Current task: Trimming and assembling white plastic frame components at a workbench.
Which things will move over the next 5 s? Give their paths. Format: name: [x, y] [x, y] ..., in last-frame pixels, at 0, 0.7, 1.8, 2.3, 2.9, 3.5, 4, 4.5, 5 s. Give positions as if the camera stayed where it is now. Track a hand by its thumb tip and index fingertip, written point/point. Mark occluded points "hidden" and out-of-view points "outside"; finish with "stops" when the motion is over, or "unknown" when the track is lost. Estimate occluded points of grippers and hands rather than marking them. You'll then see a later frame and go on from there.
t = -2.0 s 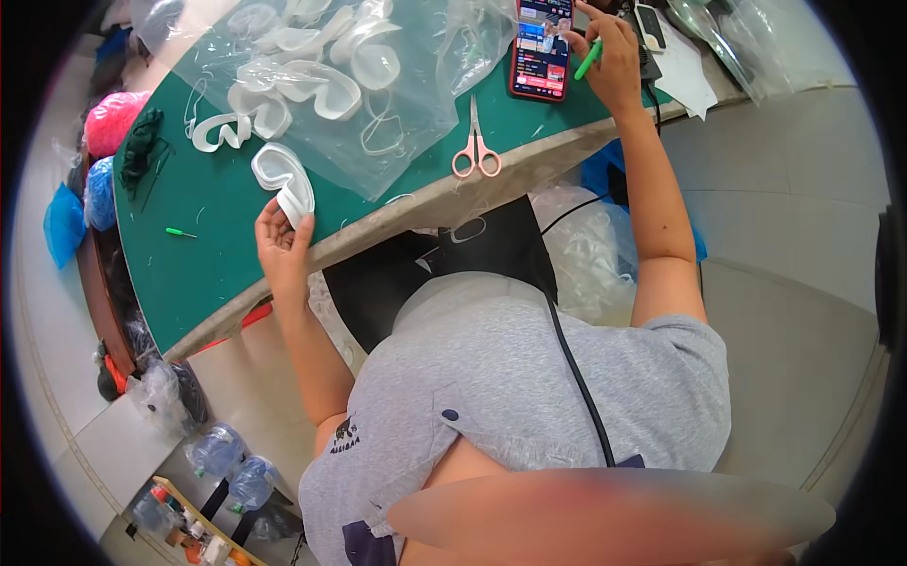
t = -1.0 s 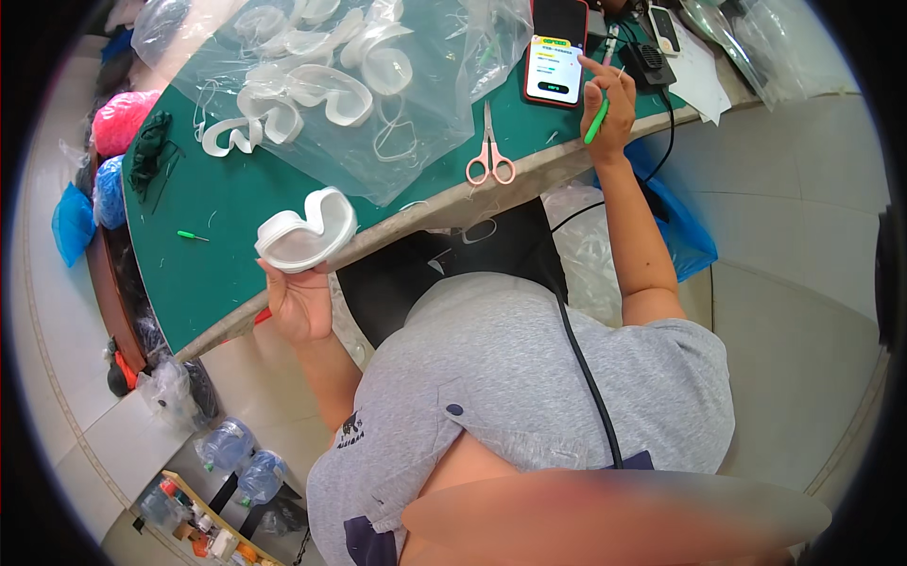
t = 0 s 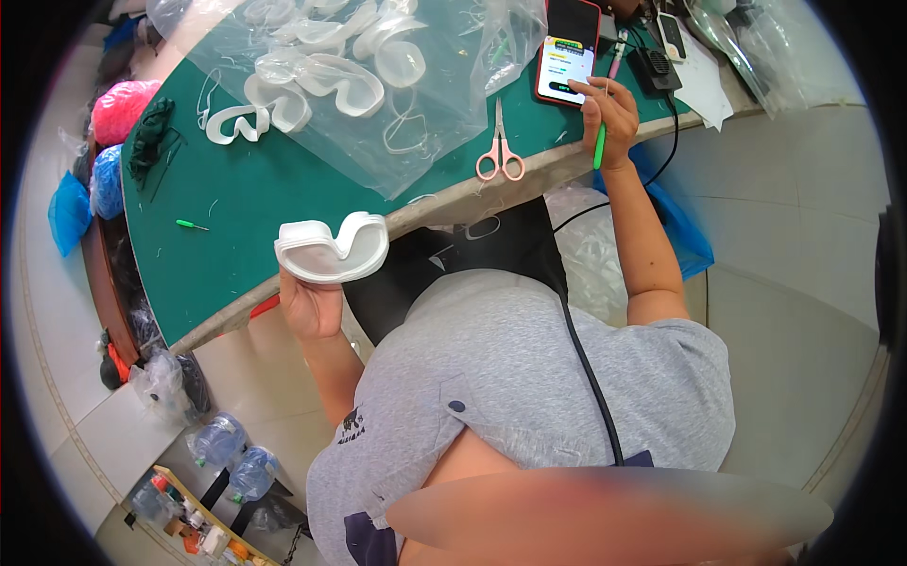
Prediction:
white plastic goggle frame: [332, 250] [368, 242] [393, 252] [377, 248] [392, 262] [339, 234] [322, 229] [379, 273] [219, 293]
long green-handled trimming tool: [601, 140] [566, 148] [411, 228] [426, 208] [417, 236] [459, 190] [441, 178] [409, 229] [474, 233]
left hand: [276, 269]/[287, 238] [334, 240]/[339, 216] [338, 231]/[358, 202] [322, 239]/[351, 207] [336, 235]/[367, 211] [284, 251]/[307, 210] [270, 260]/[271, 218] [307, 253]/[370, 226] [188, 315]/[194, 275]
right hand: [587, 96]/[577, 88] [512, 114]/[514, 116] [385, 218]/[350, 204] [387, 188]/[365, 183] [384, 221]/[350, 216] [406, 177]/[405, 176] [396, 180]/[381, 174] [375, 228]/[368, 222] [430, 215]/[429, 217]

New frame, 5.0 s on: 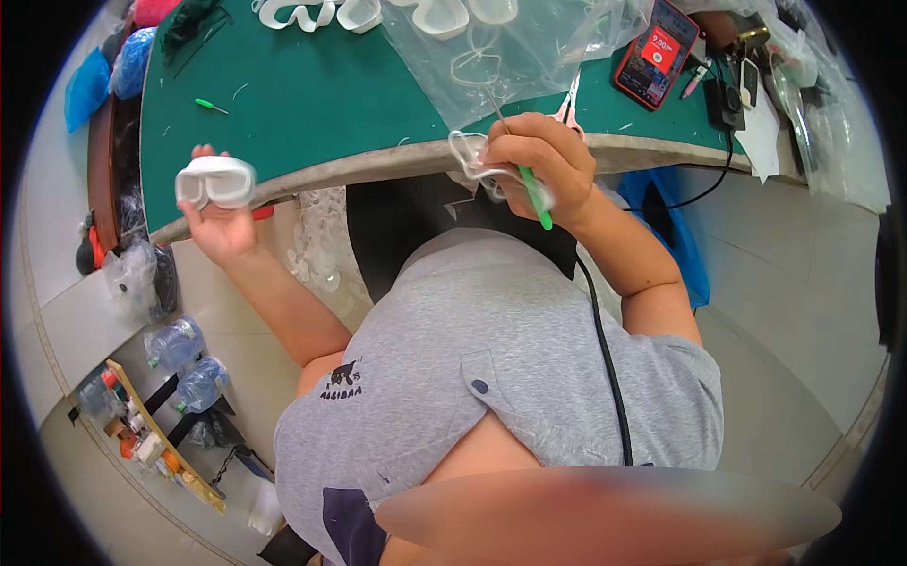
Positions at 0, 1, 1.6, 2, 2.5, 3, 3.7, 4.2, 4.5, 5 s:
white plastic goggle frame: [215, 183] [358, 125] [385, 128] [395, 127] [408, 130] [403, 141] [416, 124] [357, 150] [338, 161] [451, 265]
long green-handled trimming tool: [529, 184] [486, 137] [514, 136] [517, 135] [531, 130] [532, 134] [522, 146] [574, 121] [576, 109] [608, 160]
pink-handled scissors: [570, 109] [570, 109] [570, 109] [570, 109] [570, 109] [570, 109] [570, 109] [570, 109] [557, 122] [583, 133]
left hand: [175, 198]/[194, 159] [324, 155]/[332, 87] [340, 175]/[330, 103] [336, 176]/[327, 105] [346, 165]/[344, 101] [332, 152]/[355, 105] [419, 162]/[378, 106] [357, 161]/[317, 117] [296, 167]/[317, 122] [406, 239]/[483, 211]
right hand: [484, 152]/[489, 150] [439, 148]/[424, 126] [471, 138]/[467, 141] [477, 125]/[470, 137] [491, 120]/[482, 129] [483, 137]/[481, 142] [476, 129]/[471, 144] [550, 125]/[582, 110] [558, 130]/[579, 122] [613, 119]/[596, 137]

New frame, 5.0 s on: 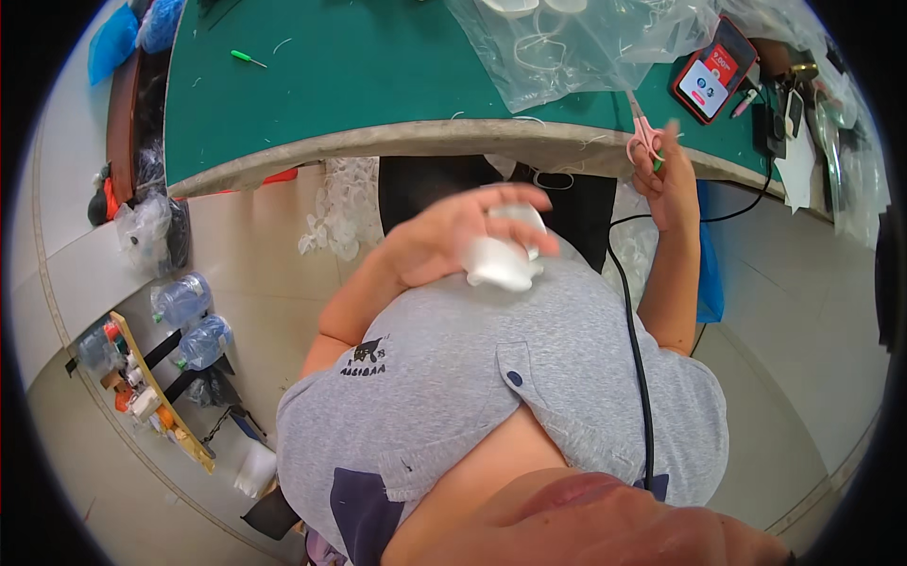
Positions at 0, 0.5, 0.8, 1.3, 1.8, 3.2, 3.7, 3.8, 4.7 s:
white plastic goggle frame: [505, 249] [505, 182] [505, 172] [506, 228] [509, 235] [503, 172] [504, 174] [505, 178] [506, 188]
long green-handled trimming tool: [658, 164] [659, 200] [607, 195] [614, 209] [611, 215] [603, 195] stops
pink-handled scissors: [642, 134] [639, 185] [576, 179] [574, 204] [574, 209] [568, 180] [574, 182] [572, 182] [575, 189]
left hand: [465, 215]/[538, 197] [505, 197]/[518, 172] [509, 187]/[510, 149] [533, 245]/[519, 225] [541, 256]/[523, 235] [514, 188]/[510, 157] [508, 194]/[508, 159] [513, 195]/[511, 162] [518, 202]/[516, 168]
right hand: [668, 125]/[648, 140] [616, 209]/[614, 182] [581, 208]/[580, 164] [592, 224]/[575, 181] [599, 229]/[574, 192] [581, 202]/[566, 160] [583, 204]/[572, 164] [583, 205]/[571, 165] [586, 207]/[572, 171]

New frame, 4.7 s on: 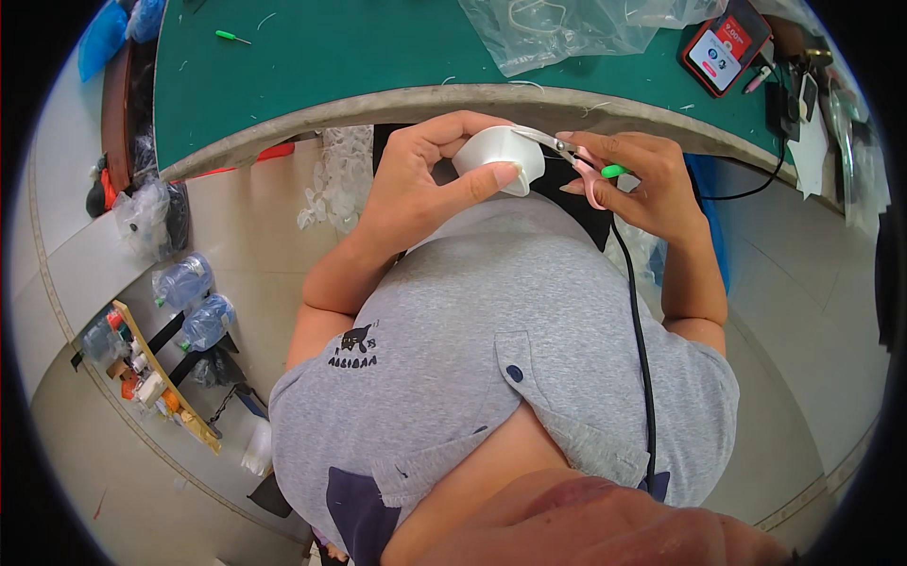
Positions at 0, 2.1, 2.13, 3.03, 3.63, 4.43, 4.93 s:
white plastic goggle frame: [500, 157] [505, 181] [505, 181] [512, 153] [508, 145] [512, 145] [510, 131]
long green-handled trimming tool: [612, 171] [619, 178] [619, 179] [631, 152] [619, 162] [617, 167] [660, 145]
pink-handled scissors: [574, 158] [581, 167] [581, 167] [596, 129] [583, 142] [584, 145] [631, 121]
left hand: [512, 172]/[511, 136] [526, 193]/[524, 164] [525, 193]/[524, 164] [527, 175]/[522, 143] [513, 157]/[520, 118] [517, 161]/[521, 124] [505, 141]/[512, 110]
right hand: [588, 179]/[573, 141] [602, 191]/[579, 149] [601, 190]/[579, 149] [607, 161]/[591, 116] [595, 163]/[581, 122] [596, 169]/[579, 127] [632, 143]/[632, 121]

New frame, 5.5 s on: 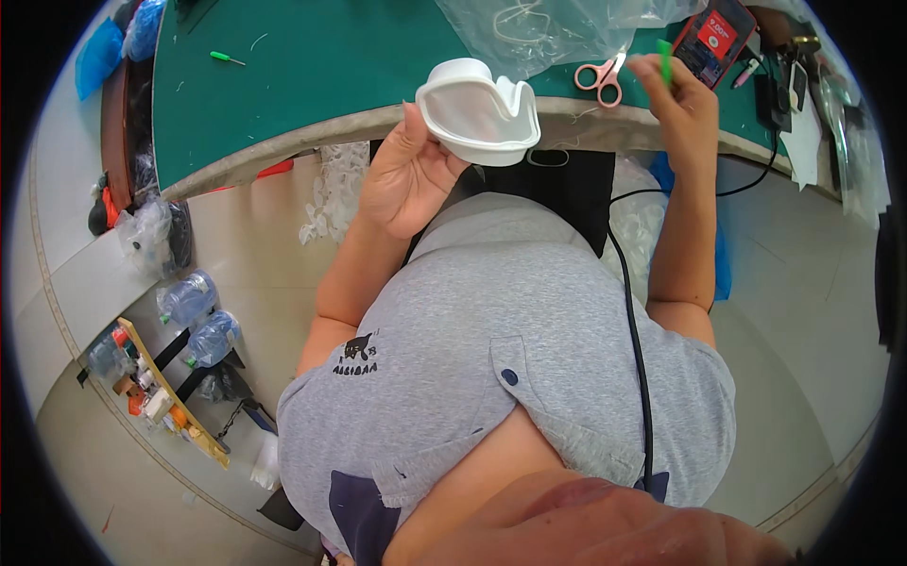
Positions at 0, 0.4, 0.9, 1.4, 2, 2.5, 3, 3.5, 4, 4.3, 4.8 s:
white plastic goggle frame: [478, 113] [484, 104] [476, 105] [468, 96] [518, 148] [500, 130] [482, 109] [485, 125] [491, 139] [500, 138] [481, 126]
long green-handled trimming tool: [665, 64] [609, 152] [584, 156] [563, 166] [630, 102] [731, 118] [700, 231] [640, 116] [573, 143] [577, 143] [556, 162]
long translucent plastic offcut: hidden hidden hidden hidden hidden [595, 87] [522, 228] hidden hidden hidden hidden
left hand: [394, 105]/[447, 86] [444, 111]/[466, 81] [445, 115]/[463, 84] [458, 115]/[467, 93] [476, 129]/[535, 126] [449, 103]/[488, 146] [437, 89]/[484, 85] [444, 107]/[482, 101] [466, 116]/[500, 123] [481, 123]/[506, 113] [467, 97]/[481, 97]
right hand: [647, 68]/[636, 64] [567, 131]/[565, 131] [521, 149]/[521, 130] [522, 122]/[516, 110] [600, 107]/[575, 95] [718, 100]/[700, 77] [611, 289]/[598, 281] [580, 111]/[571, 113] [513, 143]/[541, 133] [521, 131]/[550, 129] [498, 154]/[530, 150]

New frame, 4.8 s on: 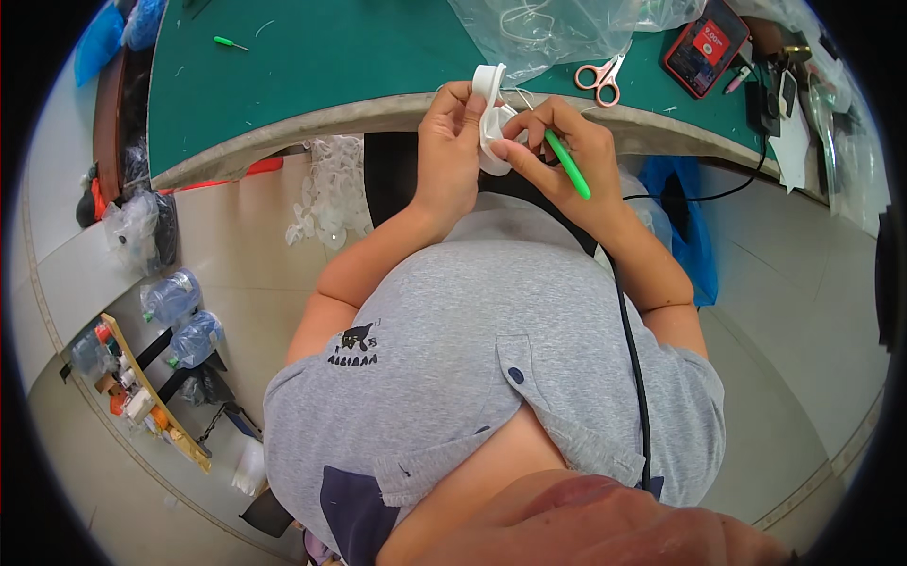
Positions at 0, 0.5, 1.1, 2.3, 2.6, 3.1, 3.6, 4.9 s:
white plastic goggle frame: [490, 119] [488, 125] [493, 141] [477, 195] [478, 186] [474, 169] [439, 117] [670, 256]
long green-handled trimming tool: [561, 156] [591, 121] [612, 71] [613, 153] [595, 154] [625, 124] [654, 96] [685, 266]
pink-handled scissors: [604, 76] [604, 76] [601, 78] [577, 139] [563, 139] [607, 106] [636, 90] [613, 80]
small translucent plastic offcut: hidden [509, 99] [513, 117] [519, 184] [514, 180] [518, 197] [518, 197] hidden
left hand: [477, 91]/[490, 92] [476, 85]/[493, 83] [485, 94]/[500, 96] [495, 155]/[538, 155] [493, 149]/[533, 145] [479, 121]/[515, 122] [405, 109]/[433, 104] [519, 146]/[533, 118]
right hand: [506, 146]/[537, 144] [542, 105]/[563, 108] [604, 77]/[623, 72] [620, 137]/[586, 102] [605, 139]/[569, 103] [615, 118]/[597, 76] [654, 113]/[646, 87] [671, 264]/[678, 268]

